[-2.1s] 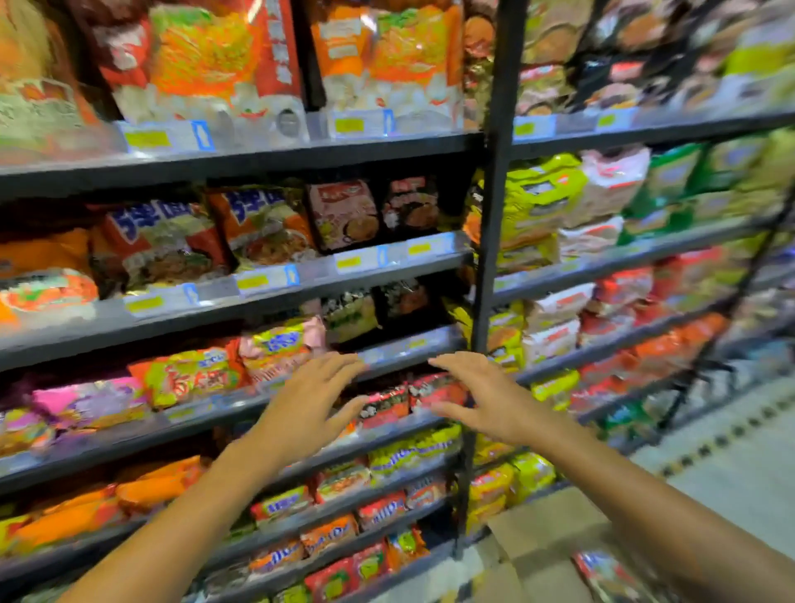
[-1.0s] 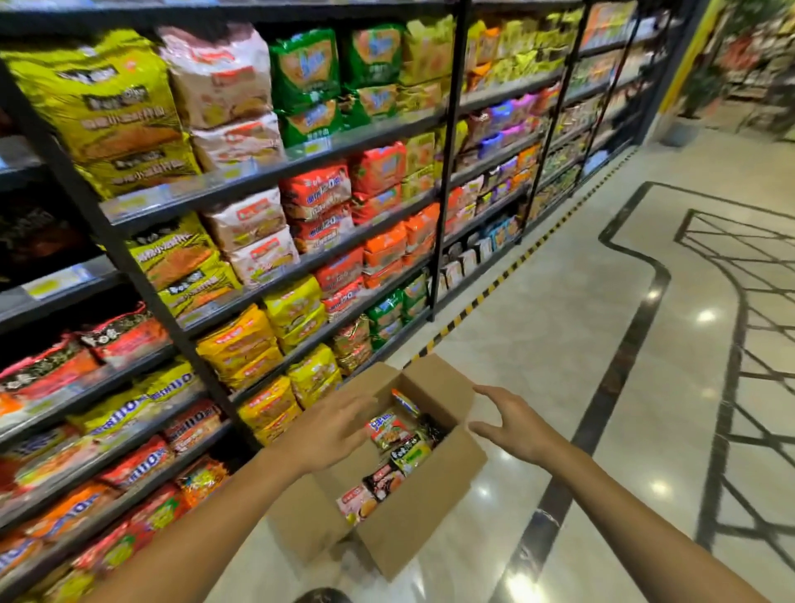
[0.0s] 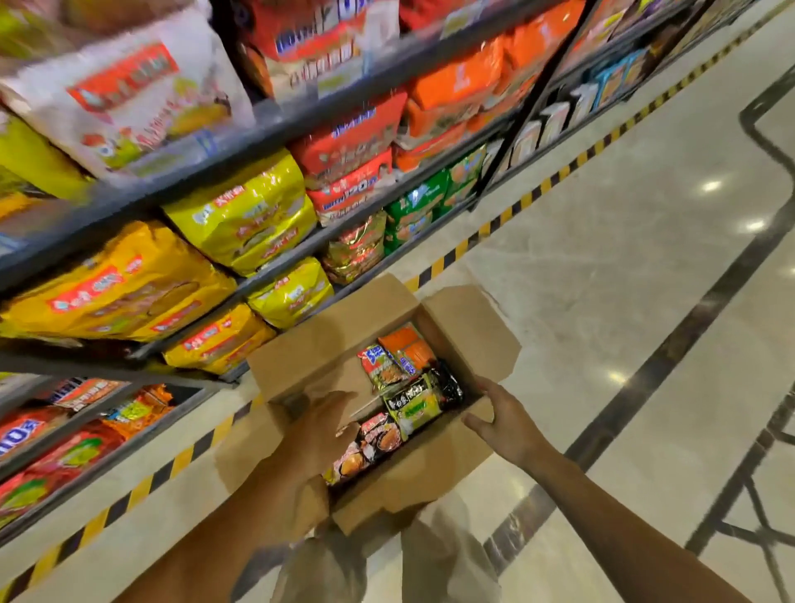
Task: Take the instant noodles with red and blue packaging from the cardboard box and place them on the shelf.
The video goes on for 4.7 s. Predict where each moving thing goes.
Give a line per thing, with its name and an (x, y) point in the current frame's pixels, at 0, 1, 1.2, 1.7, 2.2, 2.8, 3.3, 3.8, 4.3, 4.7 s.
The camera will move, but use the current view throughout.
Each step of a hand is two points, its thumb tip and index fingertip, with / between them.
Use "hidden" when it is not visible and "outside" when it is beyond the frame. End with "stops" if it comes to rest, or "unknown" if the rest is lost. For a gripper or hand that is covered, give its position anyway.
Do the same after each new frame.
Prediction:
red noodle packet with blue lettering: (380, 368) (380, 368) (380, 368) (380, 368) (389, 365) (352, 384) (279, 391) outside hidden hidden
orange noodle packet with blue lettering: (407, 349) (407, 349) (407, 349) (404, 350) (411, 351) (407, 352) (381, 345) (341, 386) hidden hidden
left hand: (359, 421)/(356, 390) (369, 400)/(367, 383) (366, 404)/(365, 387) (366, 396)/(364, 385) (382, 375)/(376, 375) (352, 383)/(351, 377) (266, 400)/(268, 383) outside unknown
right hand: (461, 418)/(472, 381) (393, 378)/(402, 347) (387, 374)/(400, 345) (415, 361)/(412, 350) (422, 360)/(420, 351) (419, 359)/(416, 353) (403, 358)/(398, 350) (413, 399)/(396, 376) unknown

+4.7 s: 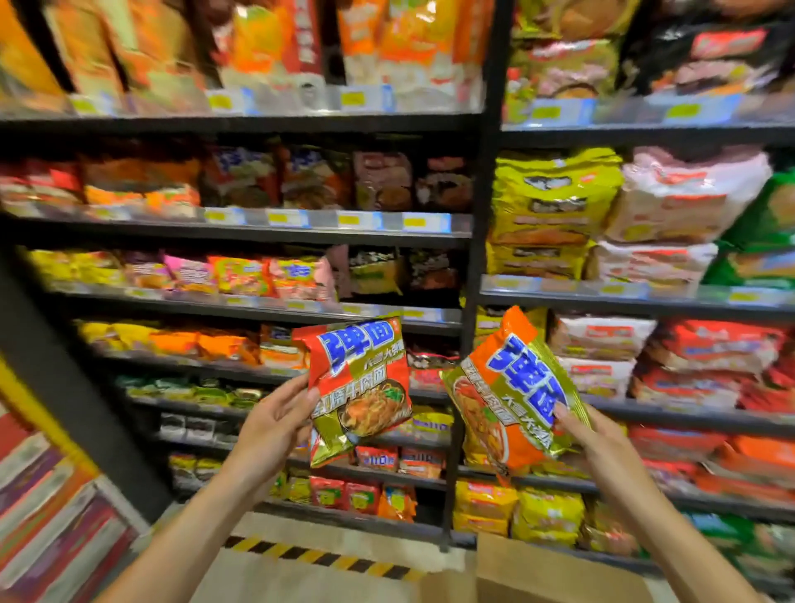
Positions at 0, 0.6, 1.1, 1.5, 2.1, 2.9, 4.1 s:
red noodle packet with blue lettering: (356, 387) (57, 305) (89, 206) (132, 159) (167, 155) (157, 152) (157, 152)
orange noodle packet with blue lettering: (515, 394) (270, 311) (257, 248) (254, 191) (283, 192) (285, 190) (276, 171)
left hand: (321, 392)/(316, 373) (65, 318)/(79, 305) (111, 217)/(129, 213) (147, 173)/(164, 169) (179, 169)/(192, 162) (212, 171)/(213, 170) (254, 216)/(266, 196)
right hand: (552, 404)/(542, 399) (286, 309)/(299, 316) (278, 247)/(278, 249) (263, 190)/(284, 200) (301, 196)/(306, 203) (308, 195)/(308, 201) (300, 155)/(298, 165)

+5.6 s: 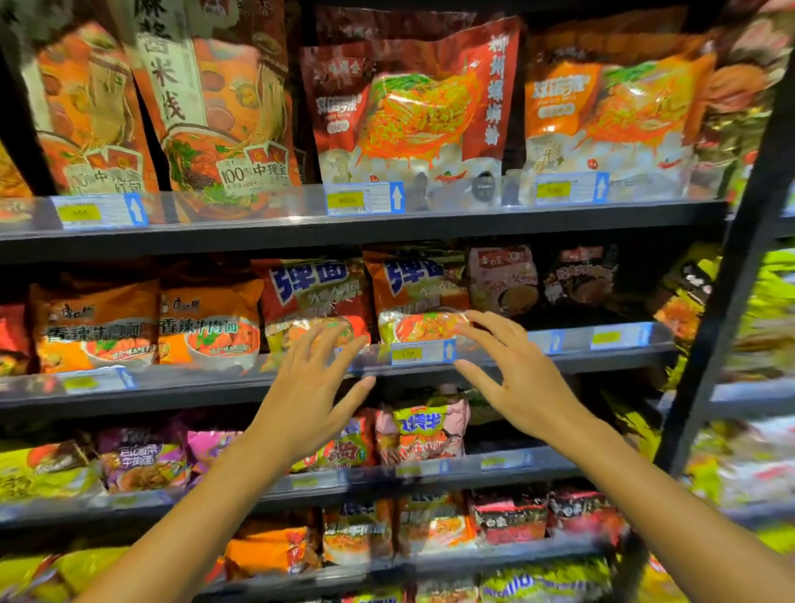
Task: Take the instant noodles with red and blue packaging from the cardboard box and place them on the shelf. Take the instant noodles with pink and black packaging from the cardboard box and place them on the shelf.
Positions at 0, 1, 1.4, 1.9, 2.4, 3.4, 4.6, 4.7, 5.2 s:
left hand: (368, 379)/(364, 339) outside outside outside outside outside outside outside outside

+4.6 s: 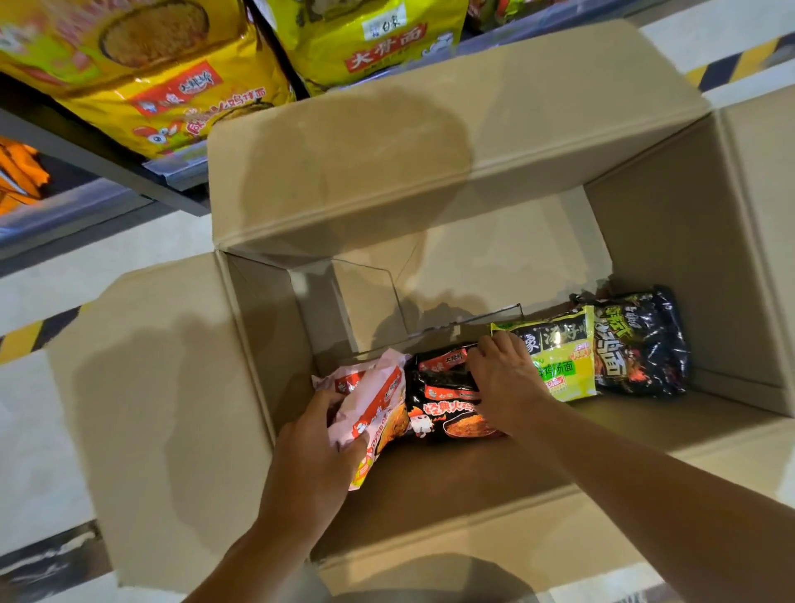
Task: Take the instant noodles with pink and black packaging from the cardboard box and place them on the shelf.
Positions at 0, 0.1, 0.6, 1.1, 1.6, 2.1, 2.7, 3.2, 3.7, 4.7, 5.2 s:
black noodle packet with red label: (447, 393) (445, 389) (644, 345) hidden hidden hidden hidden hidden hidden hidden hidden
right hand: (484, 394)/(472, 356) (479, 403)/(472, 366) (788, 493)/(737, 292) unknown

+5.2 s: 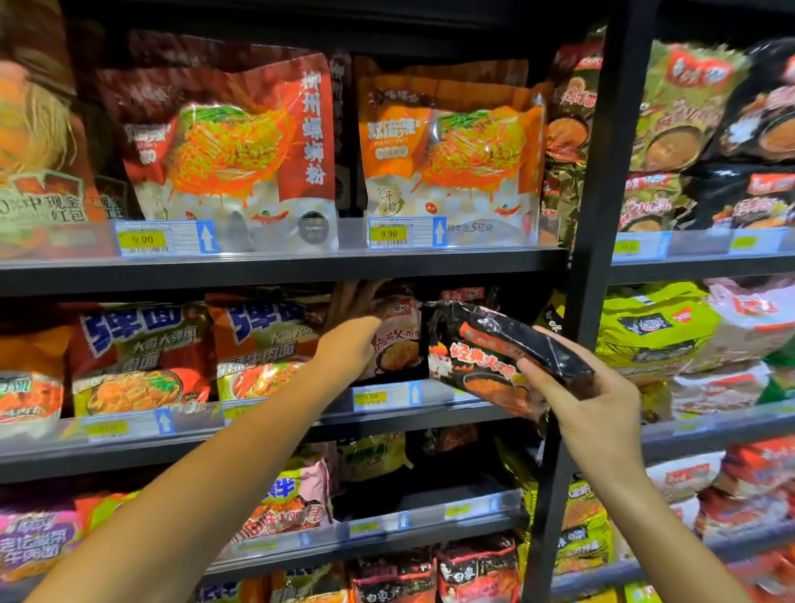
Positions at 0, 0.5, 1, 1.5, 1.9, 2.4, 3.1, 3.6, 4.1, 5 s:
pink noodle packet: (390, 333) (375, 328) (375, 328) (375, 328) (375, 328) (375, 328) (375, 328) hidden hidden hidden
black noodle packet with red label: (501, 359) (458, 331) (462, 331) (459, 324) (459, 324) (459, 324) (459, 324) (459, 324) hidden hidden
left hand: (364, 338)/(371, 336) (413, 369)/(399, 355) (433, 366)/(421, 349) (425, 372)/(418, 354) (431, 373)/(418, 360) (441, 439)/(428, 392) outside unknown
right hand: (527, 371)/(535, 337) (471, 320)/(476, 298) (463, 318)/(499, 314) (448, 358)/(456, 346) (442, 353)/(457, 351) (494, 440)/(483, 387) outside unknown

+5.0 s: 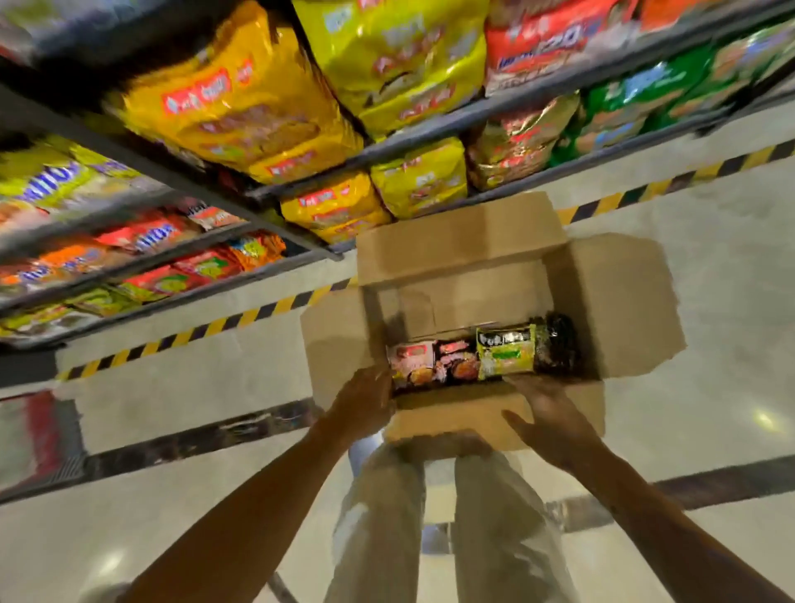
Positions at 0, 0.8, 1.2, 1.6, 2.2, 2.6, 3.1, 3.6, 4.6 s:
pink noodle packet: (412, 364) (412, 364) (415, 368) (415, 334) (412, 324) (402, 315) (346, 251) hidden hidden
black noodle packet with red label: (456, 359) (456, 359) (456, 359) (456, 359) (456, 359) (442, 337) (482, 243) hidden hidden
left hand: (391, 414)/(390, 384) (414, 365)/(410, 336) (404, 365)/(402, 347) (412, 348)/(405, 339) (410, 336)/(404, 324) (399, 328)/(394, 317) (340, 280)/(330, 253) unknown
right hand: (502, 410)/(508, 376) (479, 367)/(473, 346) (475, 365)/(468, 346) (465, 358)/(455, 337) (469, 355)/(464, 336) (455, 339)/(456, 329) (497, 245)/(506, 228) unknown

